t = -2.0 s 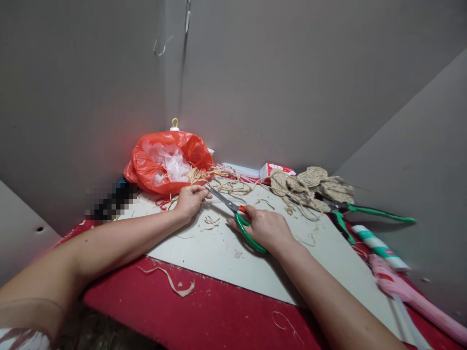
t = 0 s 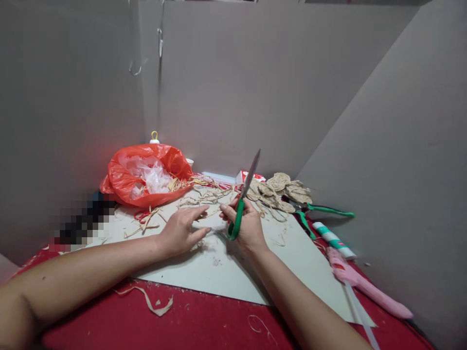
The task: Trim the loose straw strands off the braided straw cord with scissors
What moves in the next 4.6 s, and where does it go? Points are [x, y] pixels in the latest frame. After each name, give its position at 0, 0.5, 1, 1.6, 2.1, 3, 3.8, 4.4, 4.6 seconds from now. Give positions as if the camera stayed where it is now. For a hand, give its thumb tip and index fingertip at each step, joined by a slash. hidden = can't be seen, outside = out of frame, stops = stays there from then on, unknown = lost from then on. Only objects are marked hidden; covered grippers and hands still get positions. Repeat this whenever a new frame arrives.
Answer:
green and orange handled scissors: [242, 198] [239, 200] [235, 203] [225, 208] [236, 203] [248, 199] [235, 205] [221, 213] [223, 210]
braided straw cord: [215, 205] [209, 210] [208, 203] [201, 201] [211, 215] [216, 214] [208, 205] [193, 198] [195, 198]
left hand: [206, 228]/[210, 210] [203, 220]/[212, 213] [199, 211]/[204, 208] [199, 205]/[199, 213] [210, 216]/[208, 225] [207, 221]/[211, 221] [204, 211]/[205, 212] [197, 208]/[198, 205] [198, 206]/[198, 207]
right hand: [222, 205]/[232, 206] [218, 209]/[223, 208] [219, 209]/[228, 214] [214, 215]/[228, 221] [216, 211]/[225, 210] [227, 205]/[237, 205] [223, 209]/[233, 211] [221, 217]/[229, 213] [223, 216]/[230, 209]

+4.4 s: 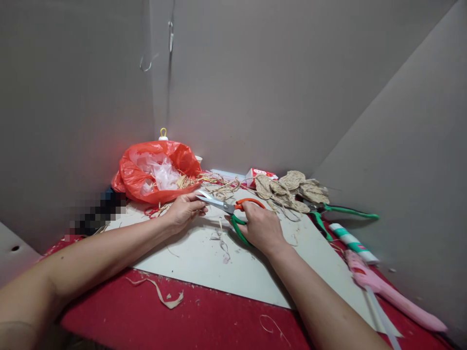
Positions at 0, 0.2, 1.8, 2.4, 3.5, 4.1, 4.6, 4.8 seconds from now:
green and orange handled scissors: [231, 210] [233, 208] [250, 199] [311, 188] [332, 189] [295, 193] [287, 192] [284, 190]
braided straw cord: [204, 194] [205, 195] [220, 208] [229, 195] [239, 110] [196, 187] [203, 217] [204, 209]
left hand: [207, 204]/[209, 202] [208, 203]/[208, 203] [216, 215]/[220, 212] unknown
right hand: [232, 215]/[239, 210] [233, 214]/[241, 206] [225, 205]/[236, 205] [274, 185]/[286, 191] [293, 179]/[298, 189] [266, 189]/[275, 195] [262, 189]/[269, 192] [257, 191]/[264, 193]

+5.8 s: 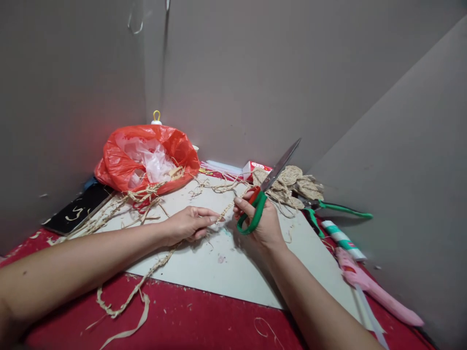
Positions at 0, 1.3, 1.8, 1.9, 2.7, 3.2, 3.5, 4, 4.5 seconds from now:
green and orange handled scissors: [262, 192] [236, 220] stops
braided straw cord: [221, 215] [199, 198] [200, 199] [199, 200] [200, 198] stops
left hand: [219, 218]/[221, 221] [200, 203]/[199, 203] [199, 204]/[202, 200] stops
right hand: [236, 198]/[246, 197] [236, 229]/[245, 223] [232, 229]/[246, 222] [232, 229]/[245, 223] [229, 233]/[241, 229] [231, 233]/[241, 225] [231, 231]/[244, 223] [230, 232]/[242, 224] [231, 231]/[243, 233]

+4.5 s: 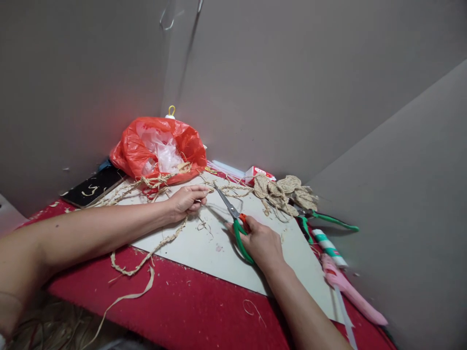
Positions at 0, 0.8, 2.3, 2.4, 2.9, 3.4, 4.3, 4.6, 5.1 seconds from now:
green and orange handled scissors: [236, 216] [242, 214] [236, 215] [236, 216] [246, 198] [258, 198] [234, 203] [227, 204] [230, 206]
braided straw cord: [211, 191] [218, 199] [207, 191] [208, 190] [214, 196] [222, 210] [208, 194] [203, 189] [204, 188]
left hand: [209, 195]/[210, 193] [216, 201]/[219, 204] [209, 192]/[213, 195] [209, 192]/[213, 195] [216, 197]/[213, 202] [221, 211]/[223, 215] [208, 196]/[210, 197] [202, 193]/[204, 192] [204, 190]/[202, 190]
right hand: [232, 224]/[242, 228] [238, 223]/[247, 227] [232, 225]/[245, 224] [231, 226]/[244, 227] [228, 207]/[235, 210] [234, 200]/[244, 203] unknown

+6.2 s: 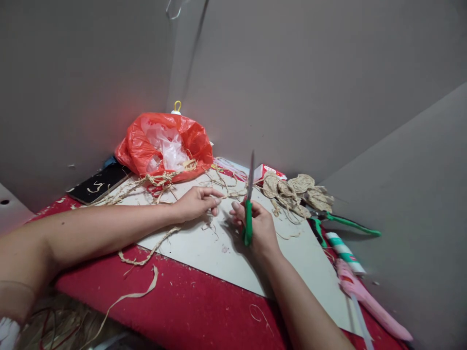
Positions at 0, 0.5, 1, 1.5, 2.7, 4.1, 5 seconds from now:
green and orange handled scissors: [249, 200] [264, 198] [256, 198] [236, 203] [237, 205] [241, 203] [237, 204]
braided straw cord: [222, 196] [229, 210] [221, 198] [212, 189] [207, 188] [211, 184] [206, 183]
left hand: [221, 201]/[225, 200] [228, 213]/[228, 215] [220, 199]/[219, 205] [212, 190]/[214, 193] [211, 192]/[208, 192] [211, 188]/[212, 185] [210, 189]/[209, 185]
right hand: [232, 206]/[237, 210] [238, 202]/[248, 204] [240, 201]/[247, 210] [232, 214]/[238, 207] [235, 216]/[245, 212] [238, 212]/[248, 216] [233, 212]/[246, 209]

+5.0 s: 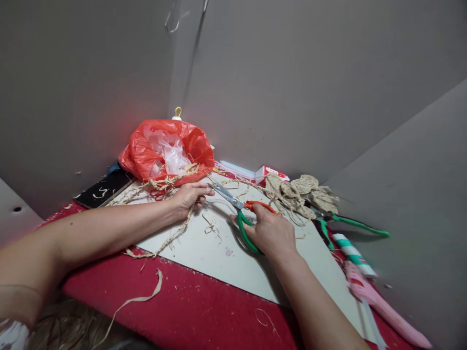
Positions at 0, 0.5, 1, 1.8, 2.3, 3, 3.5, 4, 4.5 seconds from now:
green and orange handled scissors: [240, 207] [248, 203] [256, 200] [269, 198] [262, 199] [233, 208] stops
braided straw cord: [209, 187] [215, 186] [230, 206] [234, 217] [232, 211] [206, 184] stops
left hand: [212, 192]/[212, 189] [213, 191]/[212, 187] [230, 209]/[225, 211] [235, 219]/[231, 221] [232, 210]/[230, 214] [211, 191]/[212, 195] [210, 188]/[210, 192] stops
right hand: [236, 215]/[250, 212] [240, 210]/[251, 218] [237, 208]/[244, 209] [243, 206]/[254, 205] [241, 206]/[250, 209] [230, 219]/[238, 213] [230, 219]/[240, 222] [230, 220]/[241, 226] [230, 219]/[242, 227]

